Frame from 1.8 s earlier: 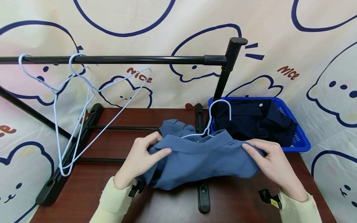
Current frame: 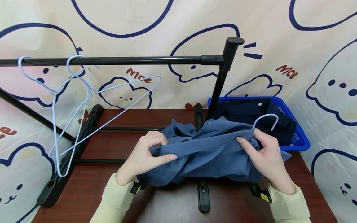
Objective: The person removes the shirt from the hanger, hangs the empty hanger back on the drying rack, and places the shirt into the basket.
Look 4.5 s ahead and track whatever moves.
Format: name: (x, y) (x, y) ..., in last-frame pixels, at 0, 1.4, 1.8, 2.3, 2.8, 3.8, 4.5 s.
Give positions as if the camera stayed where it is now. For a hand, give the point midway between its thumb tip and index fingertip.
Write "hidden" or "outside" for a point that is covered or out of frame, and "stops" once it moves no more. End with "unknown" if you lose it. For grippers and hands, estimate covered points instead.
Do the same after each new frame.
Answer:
blue-gray shirt: (208, 154) (211, 151) (208, 150) (201, 154) (199, 158) (194, 160) (192, 162)
light blue wire hanger: (240, 136) (229, 132) (215, 132) (201, 136) (201, 136) (188, 147) (173, 151)
left hand: (167, 156) (172, 149) (179, 151) (181, 151) (138, 124) (184, 143) (172, 140)
right hand: (234, 137) (241, 129) (226, 129) (210, 136) (211, 137) (192, 143) (191, 145)

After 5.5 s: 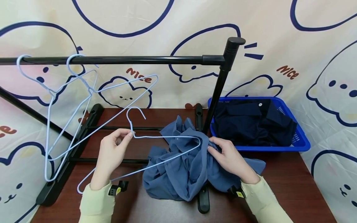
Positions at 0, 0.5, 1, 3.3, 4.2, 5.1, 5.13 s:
light blue wire hanger: (137, 148) (124, 146) (105, 144) (73, 142) (68, 143) (44, 127) (44, 127)
left hand: (130, 133) (116, 133) (94, 135) (58, 134) (55, 138) (22, 123) (21, 122)
right hand: (202, 146) (204, 146) (200, 143) (163, 62) (163, 63) unknown

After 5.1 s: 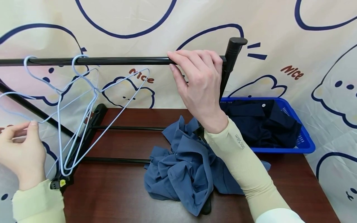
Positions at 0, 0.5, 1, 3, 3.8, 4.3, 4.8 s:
light blue wire hanger: (49, 126) (40, 114) (36, 104) (36, 101) (36, 101) (30, 111) (30, 111)
left hand: (27, 121) (13, 106) (6, 96) (11, 90) outside (20, 85) unknown

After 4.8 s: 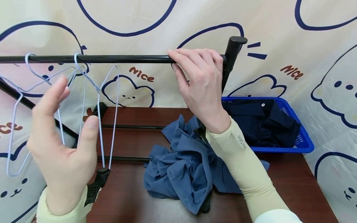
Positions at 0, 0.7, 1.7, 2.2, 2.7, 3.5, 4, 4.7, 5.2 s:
blue-gray shirt: (189, 165) (189, 165) (189, 165) (193, 163) (194, 162) (195, 163) (194, 158) (259, 124) (269, 108)
right hand: (167, 56) (169, 66) (190, 157) (194, 170) (196, 165) (193, 162) (200, 154) (278, 118) (289, 99)

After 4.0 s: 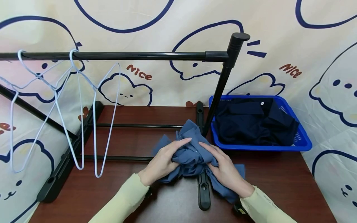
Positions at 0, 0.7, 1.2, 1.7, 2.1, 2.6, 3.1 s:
blue-gray shirt: (194, 158) (263, 124) (270, 107) (264, 114) (257, 118) (255, 119) hidden
left hand: (182, 149) (239, 127) (256, 103) (246, 107) (241, 117) (240, 125) unknown
right hand: (200, 153) (280, 118) (290, 98) (281, 99) (259, 105) (253, 116) unknown

